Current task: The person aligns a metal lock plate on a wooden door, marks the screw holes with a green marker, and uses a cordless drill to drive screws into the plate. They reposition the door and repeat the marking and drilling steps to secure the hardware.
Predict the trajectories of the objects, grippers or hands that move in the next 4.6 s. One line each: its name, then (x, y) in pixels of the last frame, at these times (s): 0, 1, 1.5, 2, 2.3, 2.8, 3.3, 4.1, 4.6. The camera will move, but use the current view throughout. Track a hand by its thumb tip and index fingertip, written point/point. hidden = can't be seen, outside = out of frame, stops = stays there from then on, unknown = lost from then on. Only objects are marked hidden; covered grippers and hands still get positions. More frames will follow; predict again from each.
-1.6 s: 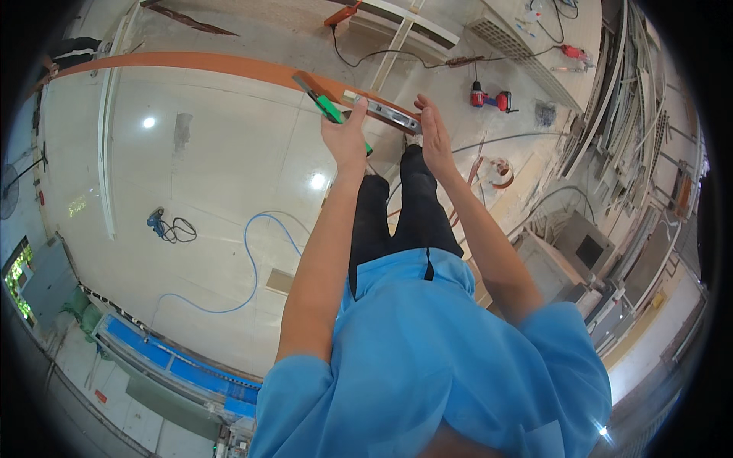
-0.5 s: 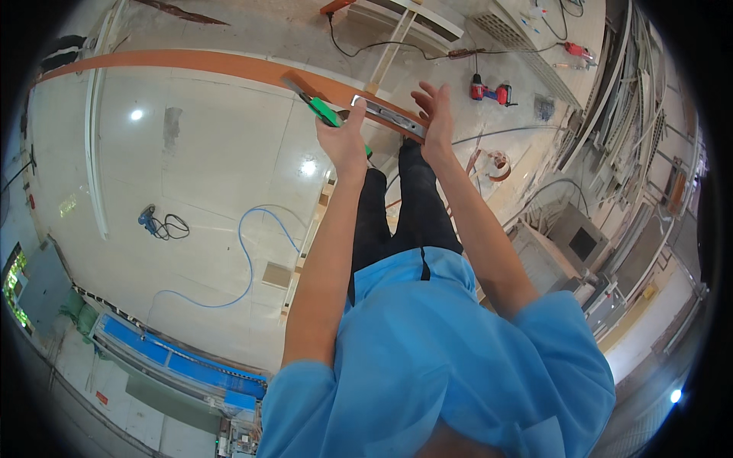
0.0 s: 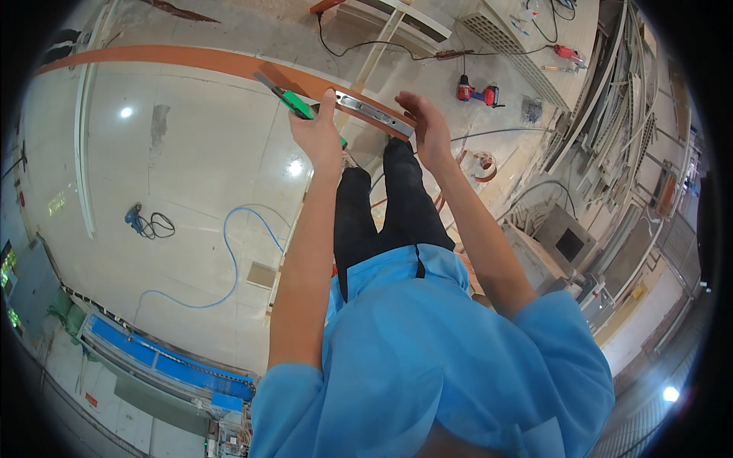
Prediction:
green utility knife: (298, 105) (334, 171) (440, 191) (395, 92) (389, 89) (389, 87) (402, 97) (406, 97) (414, 95)
left hand: (330, 91)/(313, 96) (319, 157)/(338, 163) (428, 186)/(438, 171) (394, 124)/(382, 127) (397, 124)/(383, 126) (403, 128)/(383, 126) (399, 131)/(378, 125) (362, 105)/(345, 112) (344, 90)/(335, 100)
right hand: (425, 99)/(400, 96) (431, 100)/(419, 102) (460, 194)/(449, 177) (398, 115)/(401, 105) (394, 114)/(398, 106) (398, 115)/(397, 107) (405, 123)/(403, 111) (410, 128)/(414, 122) (413, 126)/(419, 122)

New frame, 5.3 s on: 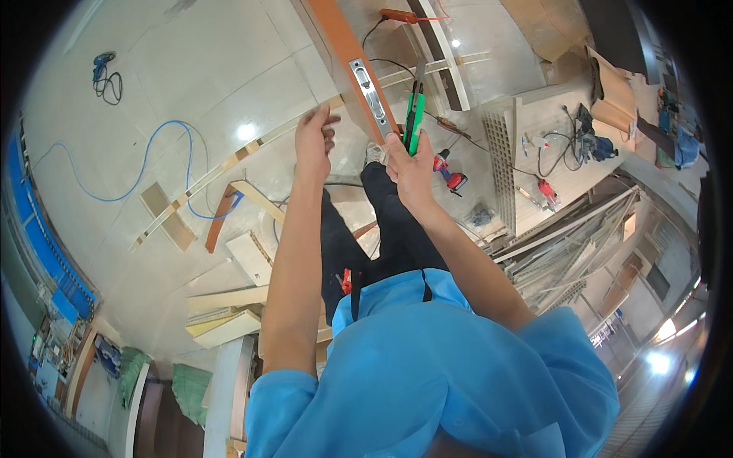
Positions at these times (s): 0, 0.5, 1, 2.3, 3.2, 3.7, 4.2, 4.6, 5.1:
green utility knife: (415, 117) (431, 113) (432, 119) (405, 146) (412, 144) stops
metal lock plate: (371, 97) (400, 92) (414, 90) (321, 80) (285, 24) (318, 28) (356, 65) (356, 67) (379, 49)
left hand: (327, 105)/(330, 109) (317, 232)/(319, 224) (325, 237)/(329, 234) (353, 11)/outside outside outside outside outside (357, 12)/outside
right hand: (390, 134)/(396, 136) (416, 131)/(416, 134) (422, 132)/(419, 136) (403, 156)/(408, 151) (419, 106)/(424, 101) (360, 123)/(389, 125) (358, 106)/(383, 113) (361, 108)/(382, 117) (378, 104)/(393, 104)

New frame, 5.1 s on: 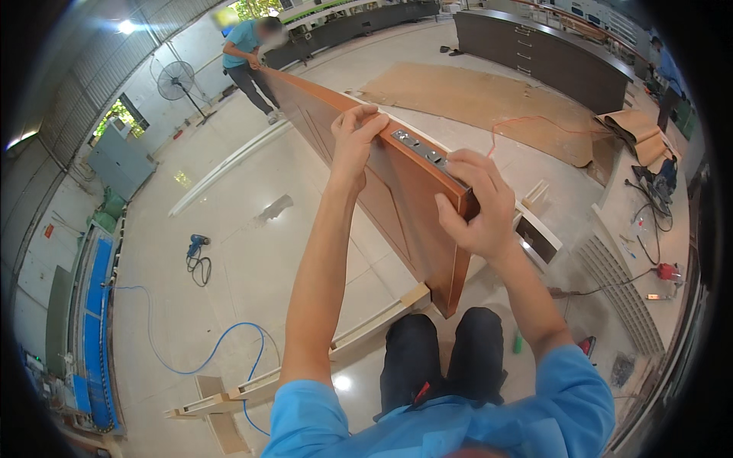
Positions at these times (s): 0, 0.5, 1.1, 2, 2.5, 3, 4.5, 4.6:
red and blue cordless drill: (586, 347) (586, 347) (586, 347) (563, 352) (600, 350) hidden hidden hidden
metal lock plate: (424, 150) (447, 150) (393, 140) (326, 163) (430, 175) stops
left hand: (387, 118)/(371, 110) (408, 124)/(383, 109) (367, 118)/(366, 114) (321, 123)/(319, 110) (315, 254)/(320, 253) (420, 169)/(450, 176) (422, 150)/(448, 140) (423, 149)/(449, 138)
right hand: (445, 196)/(454, 169) (455, 191)/(461, 165) (501, 218)/(508, 185) (558, 355)/(563, 340) (587, 357)/(587, 353) unknown

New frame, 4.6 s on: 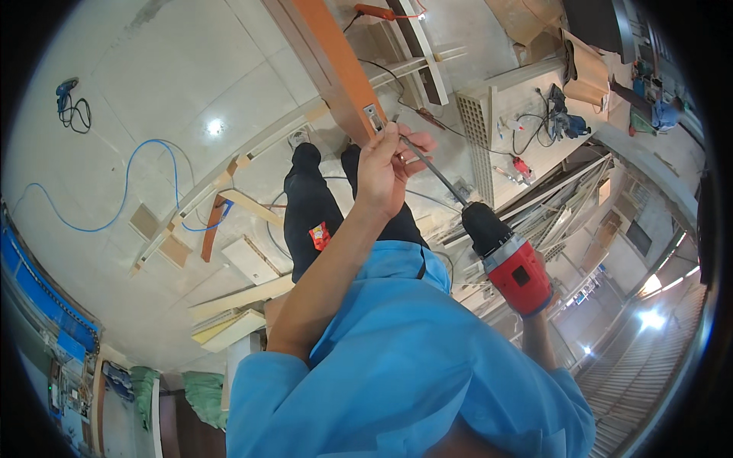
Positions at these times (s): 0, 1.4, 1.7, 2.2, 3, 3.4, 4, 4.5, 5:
red and blue cordless drill: (512, 269) (530, 208) (541, 193) (527, 191) (498, 158) (498, 156) (498, 150) (514, 144) (524, 145)
left hand: (386, 125)/(408, 131) (382, 113)/(399, 114) (383, 111)/(401, 112) (405, 178)/(370, 145) (396, 168)/(363, 134) (396, 167)/(364, 134) (399, 160)/(367, 127) (397, 162)/(368, 141) (402, 165)/(368, 143)
right hand: (494, 264)/(498, 257) (512, 243)/(516, 213) (526, 239)/(529, 196) (520, 230)/(529, 188) (492, 215)/(501, 157) (499, 204)/(504, 177) (490, 194)/(494, 166) (506, 184)/(511, 151) (512, 192)/(511, 147)

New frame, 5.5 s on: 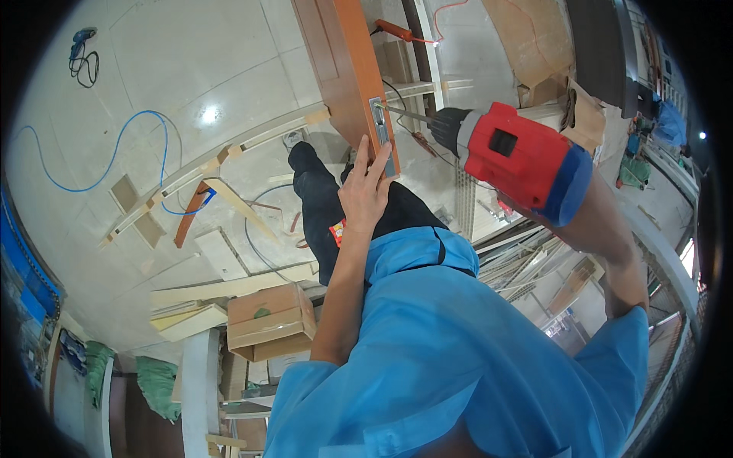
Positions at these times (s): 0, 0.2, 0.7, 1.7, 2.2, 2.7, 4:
red and blue cordless drill: (521, 160) (510, 154) (549, 161) (391, 199) (351, 154) (323, 144) (344, 151)
metal lock plate: (381, 132) (381, 132) (385, 127) hidden hidden hidden (363, 108)
left hand: (391, 177)/(388, 144) (388, 166)/(382, 137) (394, 102)/(400, 93) (390, 182)/(387, 184) (352, 142)/(350, 142) (337, 135)/(329, 123) (366, 118)/(383, 111)
right hand: (523, 195)/(522, 162) (504, 199)/(507, 150) (545, 213)/(548, 185) (403, 207)/(409, 186) unknown

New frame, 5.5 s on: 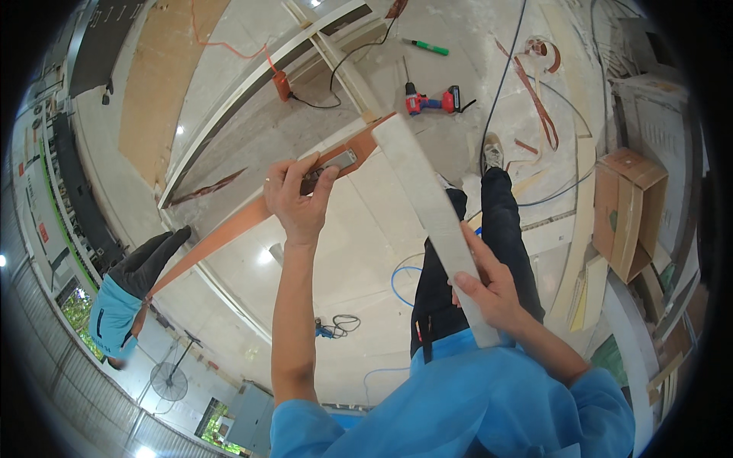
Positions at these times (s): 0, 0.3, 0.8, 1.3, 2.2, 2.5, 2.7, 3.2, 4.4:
long white board: (435, 218) (432, 218) (421, 229) (416, 233) (435, 218) (491, 193) (439, 217) (413, 233) hidden
left hand: (335, 170)/(316, 160) (340, 172)/(318, 163) (340, 171)/(319, 162) (340, 173)/(318, 164) (334, 172)/(314, 163) (326, 179)/(314, 169) (326, 178)/(313, 167) (323, 177)/(310, 165) (496, 157)/(498, 160)
right hand: (456, 280)/(458, 229) (453, 282)/(455, 231) (449, 282)/(450, 233) (441, 285)/(443, 236) (445, 290)/(445, 243) (484, 267)/(493, 217) (468, 278)/(472, 227) (440, 287)/(440, 241) (469, 32)/(474, 20)

